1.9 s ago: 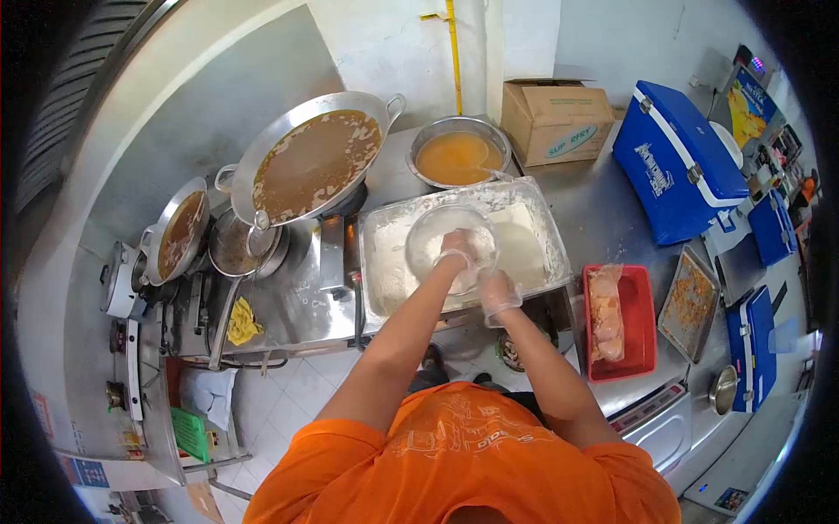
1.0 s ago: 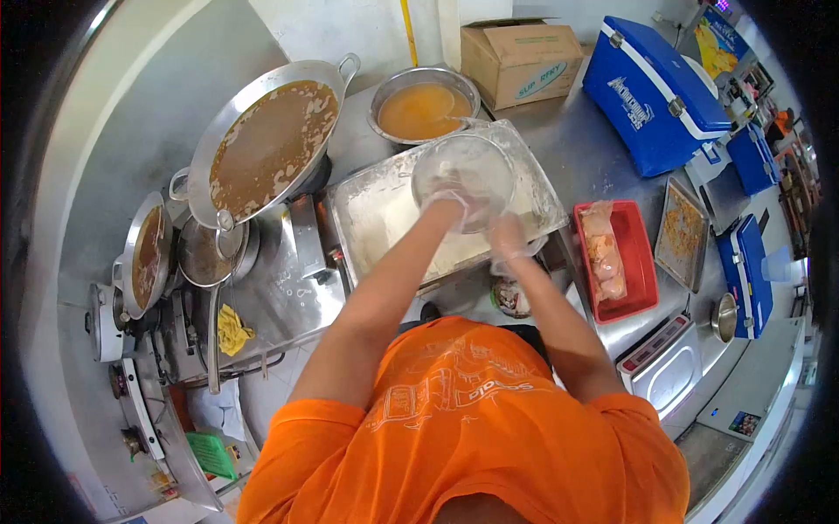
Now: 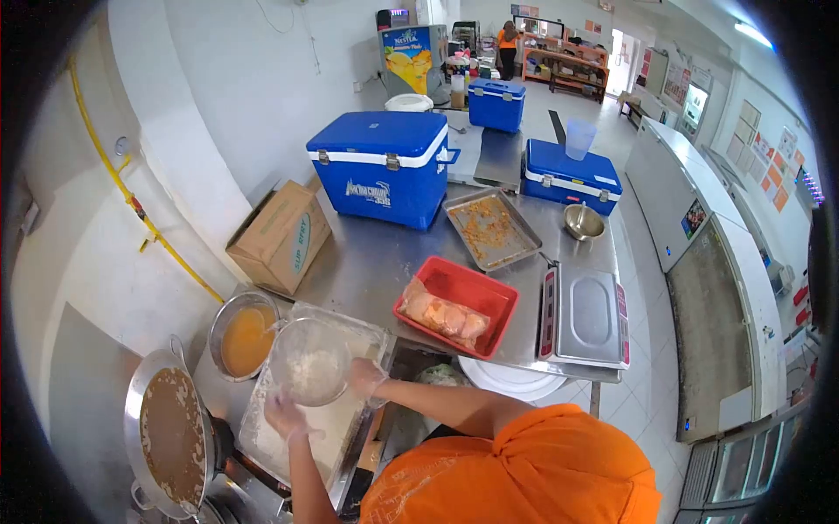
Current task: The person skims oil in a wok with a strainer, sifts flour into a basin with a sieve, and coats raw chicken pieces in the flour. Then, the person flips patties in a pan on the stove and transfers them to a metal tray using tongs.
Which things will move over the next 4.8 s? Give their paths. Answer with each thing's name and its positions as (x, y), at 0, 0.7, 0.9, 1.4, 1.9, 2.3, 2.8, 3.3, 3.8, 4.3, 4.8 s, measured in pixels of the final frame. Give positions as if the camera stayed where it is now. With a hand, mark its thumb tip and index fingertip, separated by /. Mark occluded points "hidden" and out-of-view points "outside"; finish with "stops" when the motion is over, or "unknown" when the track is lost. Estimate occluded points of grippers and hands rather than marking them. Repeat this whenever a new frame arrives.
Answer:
round metal sieve: (311, 362) (312, 364) (310, 361) (293, 395) (294, 394) (297, 392) (294, 395) (298, 393) (294, 374) (293, 369) (369, 350)
left hand: (289, 391)/(276, 389) (262, 417)/(282, 403) (259, 414)/(276, 404) (311, 387)/(294, 385) (309, 386)/(291, 381) (325, 395)/(311, 380) (303, 391)/(293, 383) (315, 403)/(300, 390) (288, 391)/(272, 379) (258, 424)/(271, 403) (283, 462)/(276, 464)
right hand: (351, 376)/(355, 376) (347, 394)/(352, 393) (349, 391)/(350, 392) (325, 402)/(334, 408) (328, 407)/(333, 407) (330, 405)/(335, 401) (330, 412)/(331, 411) (332, 407)/(334, 405) (328, 388)/(334, 386) (330, 379)/(341, 382) (418, 378)/(409, 368)

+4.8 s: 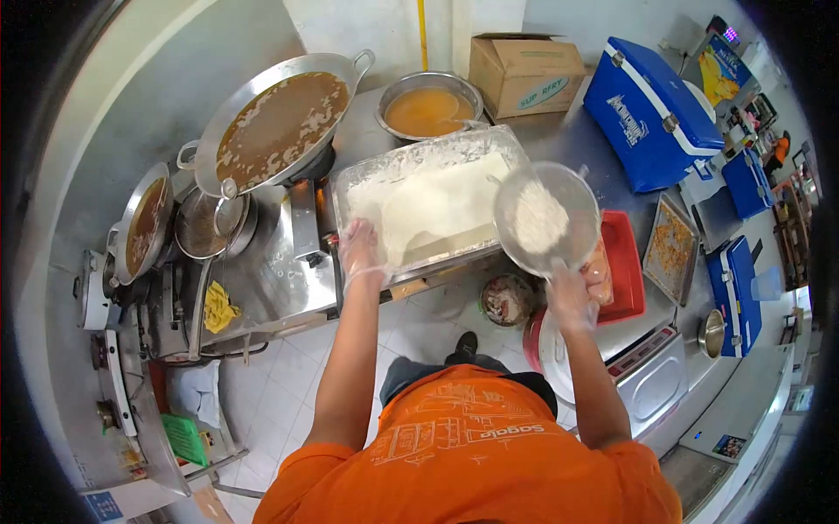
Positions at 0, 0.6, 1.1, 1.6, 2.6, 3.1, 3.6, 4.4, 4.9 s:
round metal sieve: (545, 217) (511, 311) (510, 300) (539, 273) hidden hidden hidden hidden hidden
left hand: (367, 222)/(358, 219) (347, 394)/(345, 390) (353, 468)/(347, 464) (367, 453)/(360, 447) (351, 494)/(347, 491) (272, 501)/(264, 485) (185, 463)/(187, 453) (241, 506)/(254, 507) (206, 481)/(211, 481)
right hand: (552, 279)/(556, 264) (511, 338)/(516, 341) (509, 329)/(511, 331) (534, 313)/(535, 312) (485, 320)/(494, 305) (279, 465)/(276, 435) (197, 459)/(194, 449) (128, 399)/(121, 382) (124, 384)/(120, 375)

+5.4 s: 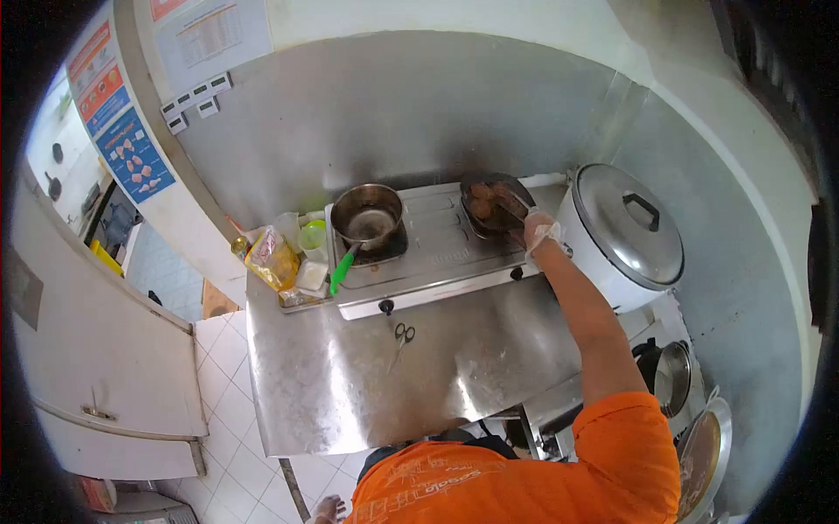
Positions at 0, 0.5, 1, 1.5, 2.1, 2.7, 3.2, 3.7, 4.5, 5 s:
metal tongs: (514, 208) (524, 200) (515, 204) (503, 201) (508, 202) (515, 212) (506, 209) (504, 199) (527, 209) (543, 211)
brown patty: (481, 208) (481, 208) (481, 208) (481, 208) (481, 208) (483, 193) (479, 194) (481, 189) (489, 208) (489, 208)
left hand: (339, 495)/(339, 494) (357, 511)/(356, 509) (366, 518)/(365, 518) (356, 513)/(357, 510) (367, 516)/(364, 512) (359, 513)/(356, 508) (364, 513)/(360, 508) (360, 515)/(355, 507) (358, 510)/(356, 508) (356, 506)/(354, 501)
right hand: (531, 229)/(534, 224) (527, 218)/(528, 222) (531, 210)/(534, 210) (527, 217)/(530, 213) (529, 216)/(534, 213) (535, 227)/(537, 224) (527, 229)/(529, 223) (529, 211)/(530, 210) (547, 218)/(549, 217) (559, 233)/(563, 230)

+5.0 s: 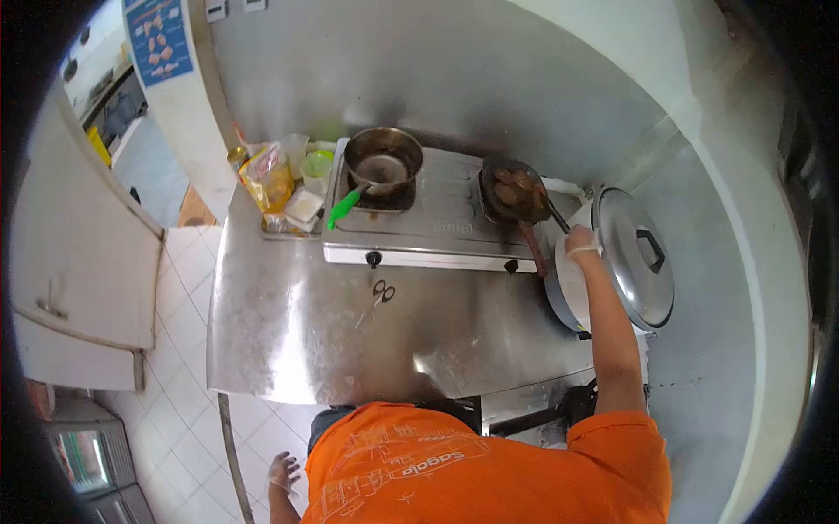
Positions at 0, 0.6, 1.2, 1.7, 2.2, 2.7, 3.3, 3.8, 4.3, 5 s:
metal tongs: (556, 215) (539, 195) (540, 191) (459, 301) (452, 324) (452, 324) hidden hidden hidden hidden
left hand: (289, 461)/(288, 454) (291, 477)/(287, 469) (290, 466)/(287, 459) (293, 457)/(293, 453) (268, 424)/(271, 426) outside unknown
right hand: (570, 241)/(574, 239) (555, 216)/(556, 216) (552, 214)/(556, 214) (476, 338)/(499, 325) (495, 388)/(506, 371) outside unknown

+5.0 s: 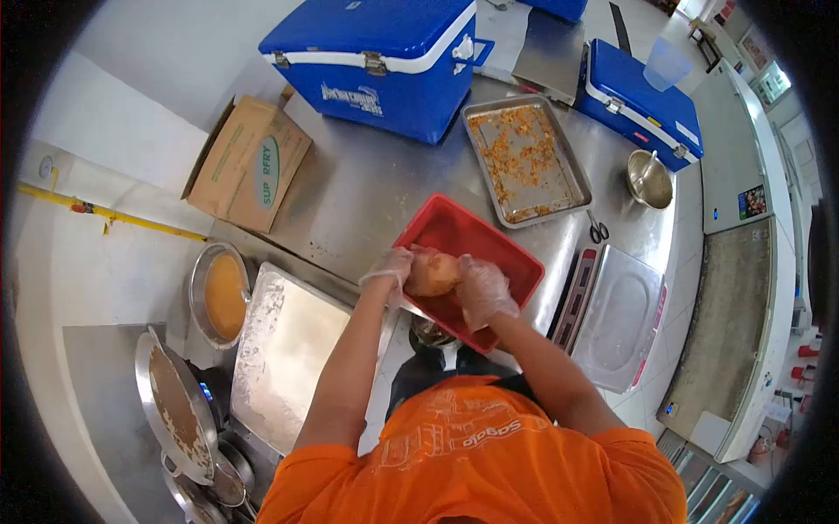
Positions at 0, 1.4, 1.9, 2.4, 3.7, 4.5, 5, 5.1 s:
plastic bag of raw chicken: (439, 272) (477, 283) (456, 272) hidden (452, 299) stops
raw chicken piece: hidden hidden hidden (281, 346) (294, 355) (300, 345) stops
raw chicken piece: hidden hidden hidden hidden hidden (330, 302) (270, 367) (267, 369)
left hand: (410, 261)/(407, 260) (446, 255)/(429, 251) (455, 262)/(446, 252) (294, 423)/(271, 419) (281, 360)/(284, 358) (280, 344)/(291, 341) (243, 369)/(259, 365) (248, 371)/(263, 364)
right hand: (469, 283)/(468, 270) (470, 294)/(472, 282) (461, 268)/(469, 240) (295, 390)/(282, 357) (364, 302)/(362, 273) (322, 323)/(317, 312) (250, 378)/(258, 377) (250, 386)/(257, 379)

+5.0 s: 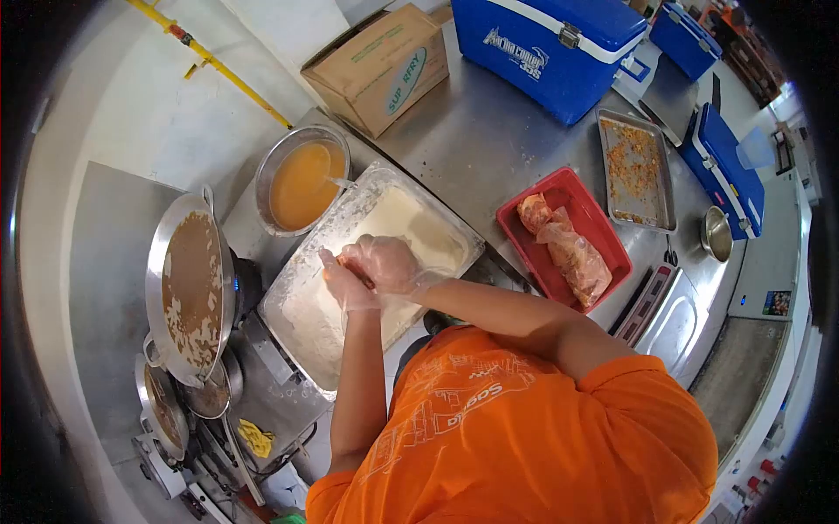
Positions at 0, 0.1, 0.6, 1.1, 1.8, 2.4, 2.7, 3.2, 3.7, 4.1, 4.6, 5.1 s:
plastic bag of raw chicken: (577, 259) (577, 259) (577, 259) (577, 259) (577, 259) (577, 259) (577, 259) (570, 240) (572, 234) (583, 240) (579, 240) (583, 234)
raw chicken piece: (351, 266) (345, 267) (316, 305) (358, 284) (348, 282) stops
raw chicken piece: (534, 211) (534, 211) (534, 211) (526, 205) (372, 235) (335, 248) (322, 263) (318, 247) (340, 270) stops
left hand: (329, 254)/(353, 255) (330, 259)/(355, 256) (316, 289)/(341, 288) (347, 275)/(340, 279) (354, 227)/(376, 229) (332, 257)/(348, 245) (334, 265)/(349, 258) (339, 234)/(339, 238) (561, 235)/(567, 226) (572, 248)/(579, 238) (574, 215)/(564, 215) (557, 218)/(556, 214)
right hand: (349, 262)/(354, 266) (344, 273)/(350, 269) (323, 309)/(324, 301) (523, 219)/(540, 199) (380, 246)/(388, 240) (333, 261)/(345, 261) (333, 262)/(343, 268) (564, 244)/(589, 217) (580, 251)/(584, 251) (590, 249)/(597, 239) (598, 266)/(604, 251) (616, 233)/(608, 220)

